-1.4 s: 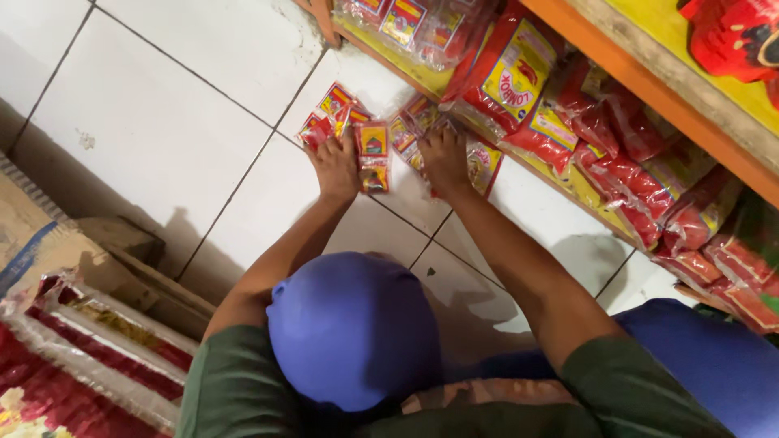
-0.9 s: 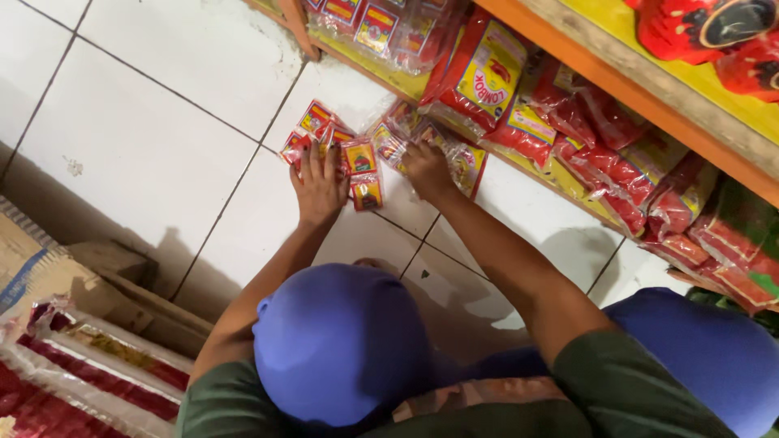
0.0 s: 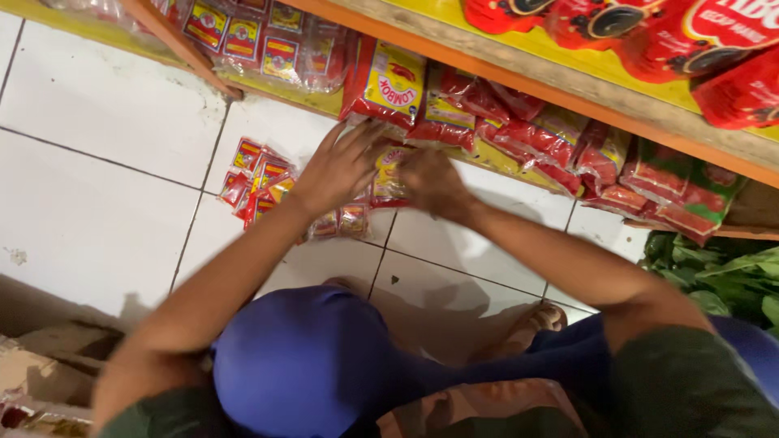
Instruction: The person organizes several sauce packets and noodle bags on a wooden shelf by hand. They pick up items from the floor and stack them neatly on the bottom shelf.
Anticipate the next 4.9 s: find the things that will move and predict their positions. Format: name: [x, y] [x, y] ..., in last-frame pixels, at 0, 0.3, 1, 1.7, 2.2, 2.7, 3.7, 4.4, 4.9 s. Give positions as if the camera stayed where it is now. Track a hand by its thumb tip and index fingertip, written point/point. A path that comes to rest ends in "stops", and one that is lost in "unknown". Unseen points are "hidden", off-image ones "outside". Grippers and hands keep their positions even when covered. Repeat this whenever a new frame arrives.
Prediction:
red and yellow Lombok sauce packet: [391, 176] [391, 176] [391, 176] [391, 176] [391, 176] [391, 176] [399, 183] [495, 188] [495, 126]
red and yellow Lombok sauce packet: [446, 119] [452, 118] [465, 119] [467, 111] [448, 122] [448, 114] [481, 117] [481, 117] hidden
red and yellow Lombok sauce packet: [472, 92] [493, 107] [534, 129] [539, 128] [549, 137] stops
left hand: [377, 175]/[385, 144] [455, 93]/[468, 68] [442, 122]/[447, 114] [443, 147]/[450, 132] [403, 137]/[393, 82] [401, 134]/[387, 74] [369, 194]/[384, 151] [416, 150]/[437, 107] [353, 177]/[343, 134]
right hand: [412, 181]/[409, 164] [489, 113]/[494, 71] [536, 128]/[535, 113] [506, 173]/[511, 151] [427, 60]/[429, 36] [446, 37]/[451, 20] [406, 198]/[400, 178] [516, 217]/[511, 201] [470, 184]/[479, 134]

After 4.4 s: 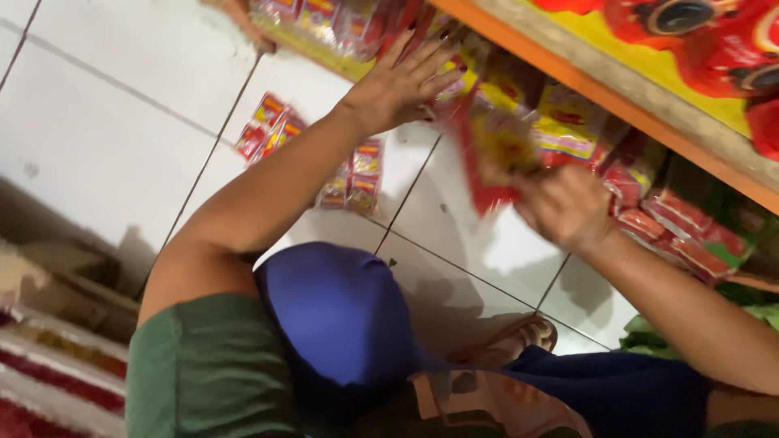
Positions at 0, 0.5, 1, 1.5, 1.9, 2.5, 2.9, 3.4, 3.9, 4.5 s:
bunch of small red and yellow sachets: [273, 131] [273, 131] [276, 133] [276, 137] [297, 140] [309, 155] [314, 161] [355, 8] outside [307, 25]
clear plastic pack of small sachets: [353, 176] [353, 176] [353, 176] [345, 148] [295, 3] outside stops
red and yellow Lombok sauce packet: [497, 152] [508, 96] [506, 83] stops
left hand: [427, 118]/[454, 75] [360, 137]/[357, 92] [323, 159]/[299, 127] [312, 144]/[299, 124] [263, 106]/[247, 87] [306, 158]/[276, 148] [308, 162]/[297, 147] outside [354, 33]/outside [378, 129]/[363, 54]
right hand: [516, 193]/[512, 174] [476, 160]/[492, 108] [398, 210]/[380, 175] [367, 176]/[363, 164] [355, 54]/[354, 19] [326, 179]/[349, 158] [326, 164]/[335, 143] outside [363, 73]/[366, 27] [344, 160]/[359, 59]

